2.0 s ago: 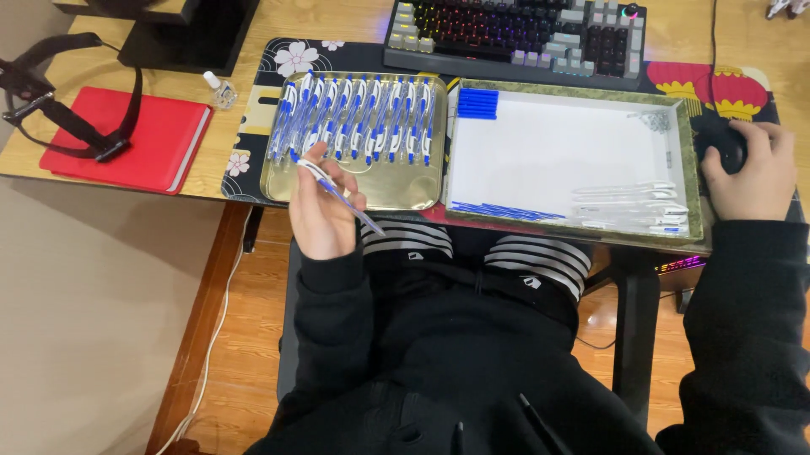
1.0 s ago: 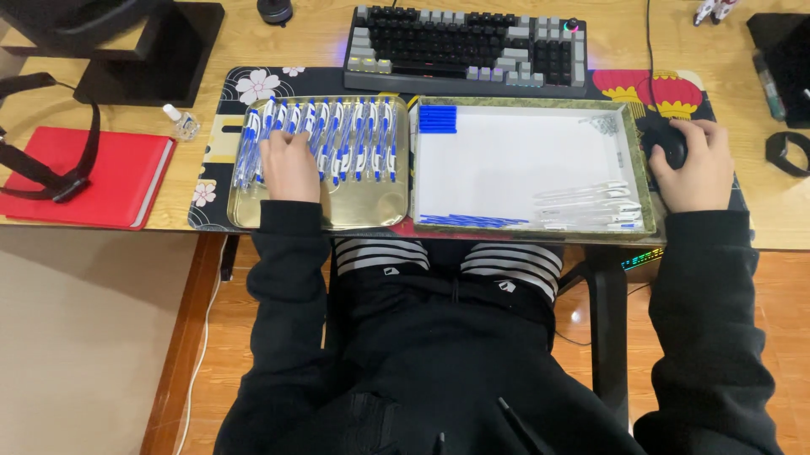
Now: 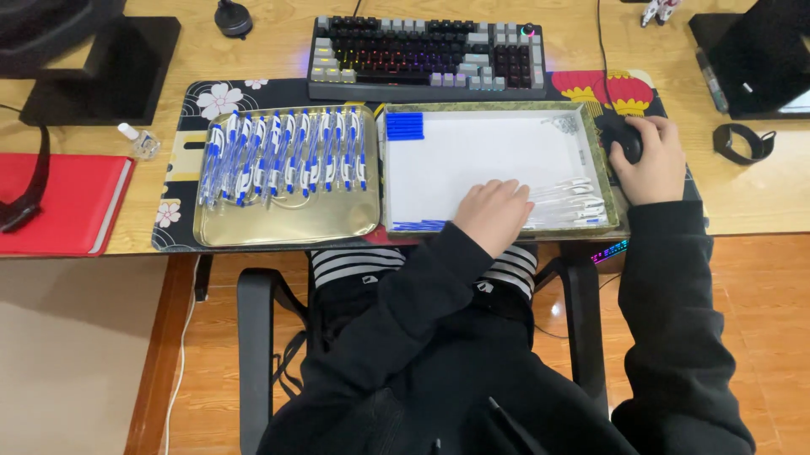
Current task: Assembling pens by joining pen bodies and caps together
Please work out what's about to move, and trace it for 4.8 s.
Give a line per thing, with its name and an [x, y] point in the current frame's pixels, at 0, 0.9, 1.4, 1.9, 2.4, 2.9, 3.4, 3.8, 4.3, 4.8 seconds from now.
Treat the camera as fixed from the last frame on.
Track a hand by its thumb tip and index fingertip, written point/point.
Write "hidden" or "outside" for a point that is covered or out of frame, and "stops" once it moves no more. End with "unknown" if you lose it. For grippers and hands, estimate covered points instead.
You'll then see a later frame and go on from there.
clear pen barrel with white clip: hidden [545, 190] [562, 157] [464, 246] [458, 251] [459, 245] [464, 250] [452, 246] [450, 258] [452, 258]
small metal spring: hidden hidden hidden hidden hidden hidden hidden [582, 149] [473, 237] [469, 251]
left hand: [529, 205]/[516, 202] [502, 193]/[512, 200] [528, 183]/[542, 154] [446, 266]/[464, 241] [446, 263]/[457, 247] [448, 261]/[456, 248] [453, 263]/[461, 250] [444, 257]/[454, 234] [455, 266]/[461, 240] [453, 263]/[464, 240]
right hand: [616, 144]/[627, 122] [615, 144]/[626, 121] [616, 145]/[627, 120] [617, 145]/[626, 123] [617, 143]/[631, 120] [567, 133]/[572, 138] [581, 165]/[578, 148] [582, 161]/[585, 151] [486, 245]/[481, 237] [474, 255]/[470, 252]

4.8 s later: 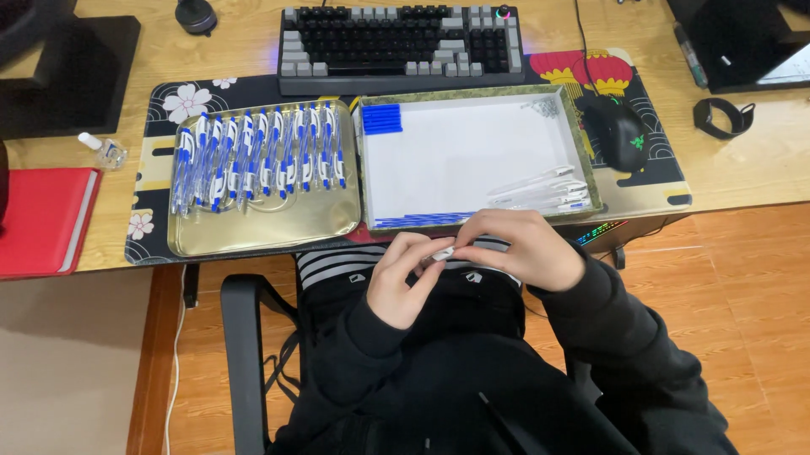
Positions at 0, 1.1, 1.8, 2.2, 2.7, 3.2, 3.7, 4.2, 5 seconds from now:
clear pen barrel with white clip: [438, 255] [422, 251] [414, 252] [391, 251] [394, 253] [396, 252] [401, 251] stops
thin blue ink refill: [440, 215] [423, 204] [445, 196] [449, 203] [444, 210] hidden hidden hidden hidden
black wired computer mouse: [618, 135] [618, 135] [618, 135] [618, 135] [618, 135] [618, 135] [604, 124] [607, 127] [613, 136]
left hand: [440, 260]/[450, 237] [432, 254]/[436, 236] [428, 248]/[429, 234] [410, 239]/[409, 229] [415, 241]/[414, 232] [415, 242]/[414, 234] [418, 244]/[421, 239] [417, 245]/[421, 239] [421, 245]/[422, 232]
right hand: [460, 252]/[456, 248] [425, 205]/[424, 203] [447, 200]/[457, 145] [461, 197]/[475, 166] [457, 203]/[469, 176] [492, 189]/[481, 159] [600, 133]/[613, 101] [601, 134]/[613, 103] [417, 148]/[417, 144]

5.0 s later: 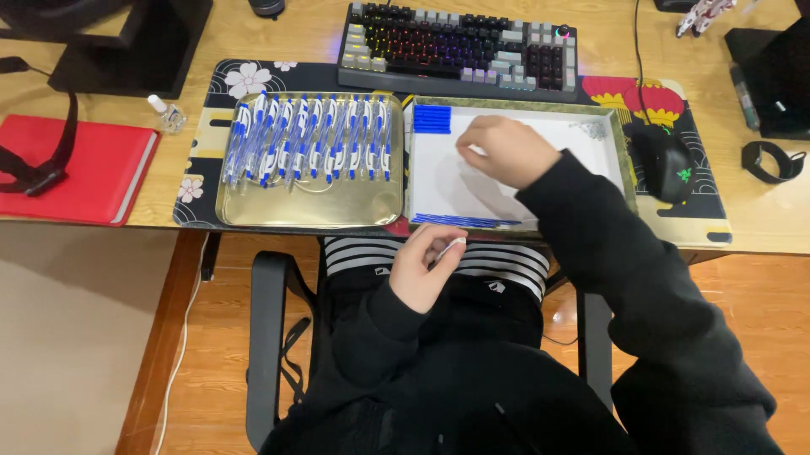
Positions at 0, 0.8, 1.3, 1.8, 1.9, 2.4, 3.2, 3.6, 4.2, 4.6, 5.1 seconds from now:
clear pen barrel with white clip: [443, 252] [452, 244] [441, 240] [445, 253] [445, 252] [447, 253] [446, 247] [448, 244] [412, 239] [416, 243] [426, 250]
blue pen cap plunger: [432, 131] [459, 162] [475, 217] [475, 241] [483, 236] [479, 236] [463, 237] [455, 237] [412, 214] [415, 213] [419, 212]
black wired computer mouse: [666, 166] [666, 166] [666, 166] [666, 166] [666, 166] [666, 166] [666, 166] [666, 166] [678, 150] [657, 150] [655, 151]
left hand: [462, 243]/[464, 231] [457, 245]/[464, 235] [452, 238]/[453, 228] [467, 248]/[463, 239] [463, 247]/[463, 234] [463, 247]/[463, 237] [457, 242]/[459, 242] [456, 243]/[465, 237] [411, 225]/[418, 201] [417, 229]/[428, 225] [427, 231]/[437, 215]
right hand: [466, 150]/[466, 146] [470, 166]/[473, 159] [483, 218]/[472, 218] [481, 241]/[475, 243] [472, 242]/[467, 237] [474, 241]/[468, 236] [475, 261]/[447, 228] [511, 252]/[489, 198] [662, 146]/[693, 120] [650, 154]/[664, 125] [650, 154]/[663, 127]

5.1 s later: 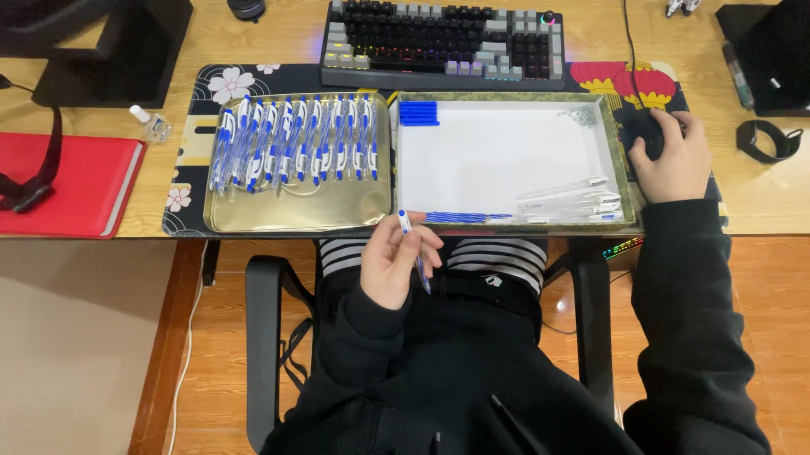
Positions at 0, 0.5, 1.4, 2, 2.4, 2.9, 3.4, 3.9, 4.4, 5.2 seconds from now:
clear pen barrel with white clip: [414, 252] [398, 245] [347, 221] [271, 167] [289, 158] [296, 159] [297, 154] hidden hidden hidden
clear pen barrel with white clip: hidden hidden hidden hidden hidden hidden hidden [565, 190] [562, 196] [489, 222]
blue pen cap plunger: [402, 214] [381, 228] [321, 182] hidden hidden hidden hidden hidden hidden hidden
black wired computer mouse: [647, 138] [648, 137] [648, 137] [648, 137] [648, 137] [648, 137] [648, 137] [670, 133] [666, 149] [666, 149]
left hand: [413, 232]/[423, 216] [384, 235]/[414, 250] [337, 205]/[361, 189] [277, 179]/[268, 154] [303, 158]/[292, 148] [299, 160]/[298, 149] [308, 160]/[303, 144] [318, 157]/[310, 147] [340, 187]/[338, 174] [446, 248]/[450, 219]
right hand: [642, 141]/[654, 113] [642, 141]/[654, 114] [645, 139]/[658, 111] [644, 141]/[658, 111] [643, 141]/[657, 113] [642, 142]/[656, 113] [643, 142]/[657, 113] [652, 128]/[678, 102] [561, 193]/[556, 188] [506, 218]/[501, 204]

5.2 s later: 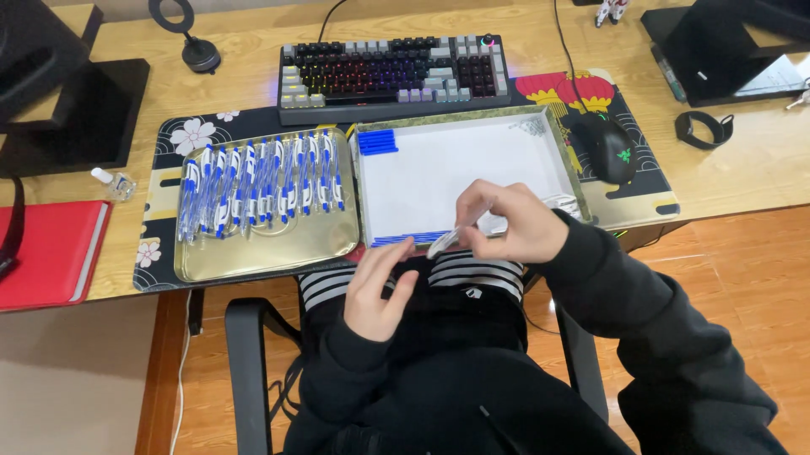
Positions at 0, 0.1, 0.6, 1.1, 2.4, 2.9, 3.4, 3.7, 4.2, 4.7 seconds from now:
clear pen barrel with white clip: [449, 238] [437, 244] [427, 231] [426, 250] [417, 271] stops
left hand: [410, 269]/[409, 240] [417, 271]/[416, 243] [400, 263]/[393, 247] [385, 264]/[385, 252] [381, 259]/[384, 252] stops
right hand: [462, 232]/[455, 220] [453, 240]/[444, 230] [459, 194]/[449, 171] [483, 174]/[519, 142] [510, 162]/[521, 149] [524, 142]/[528, 145] [527, 138]/[532, 132] [530, 137]/[534, 129] [533, 137]/[536, 127] [532, 136]/[536, 123]

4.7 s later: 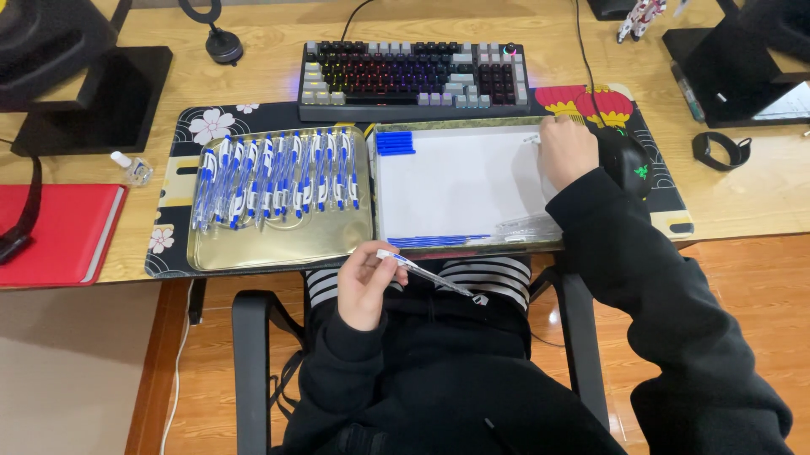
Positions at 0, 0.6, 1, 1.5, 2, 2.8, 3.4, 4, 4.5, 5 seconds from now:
clear pen barrel with white clip: [425, 273] [408, 289] [431, 280] [422, 276] [431, 278] [424, 273] [416, 268] [424, 280] [406, 272] [394, 268]
thin blue ink refill: hidden hidden hidden hidden hidden [432, 240] [428, 189] [486, 233] [471, 246] hidden
small metal spring: [537, 140] [515, 138] [441, 261] [438, 269] hidden hidden hidden hidden hidden hidden
left hand: [391, 258]/[395, 251] [414, 269]/[410, 258] [453, 283]/[441, 271] [443, 274]/[432, 268] [447, 277]/[442, 268] [441, 272]/[434, 259] [428, 263]/[432, 252] [442, 273]/[445, 269] [427, 265]/[426, 259] [416, 258]/[409, 250]
right hand: [549, 146]/[553, 133] [523, 144]/[516, 135] [448, 258]/[439, 257] [443, 266]/[435, 266] [441, 282]/[431, 257] [446, 243]/[449, 239] [450, 206]/[440, 196] [463, 256]/[460, 241] [457, 256]/[447, 249] [418, 193]/[402, 175]

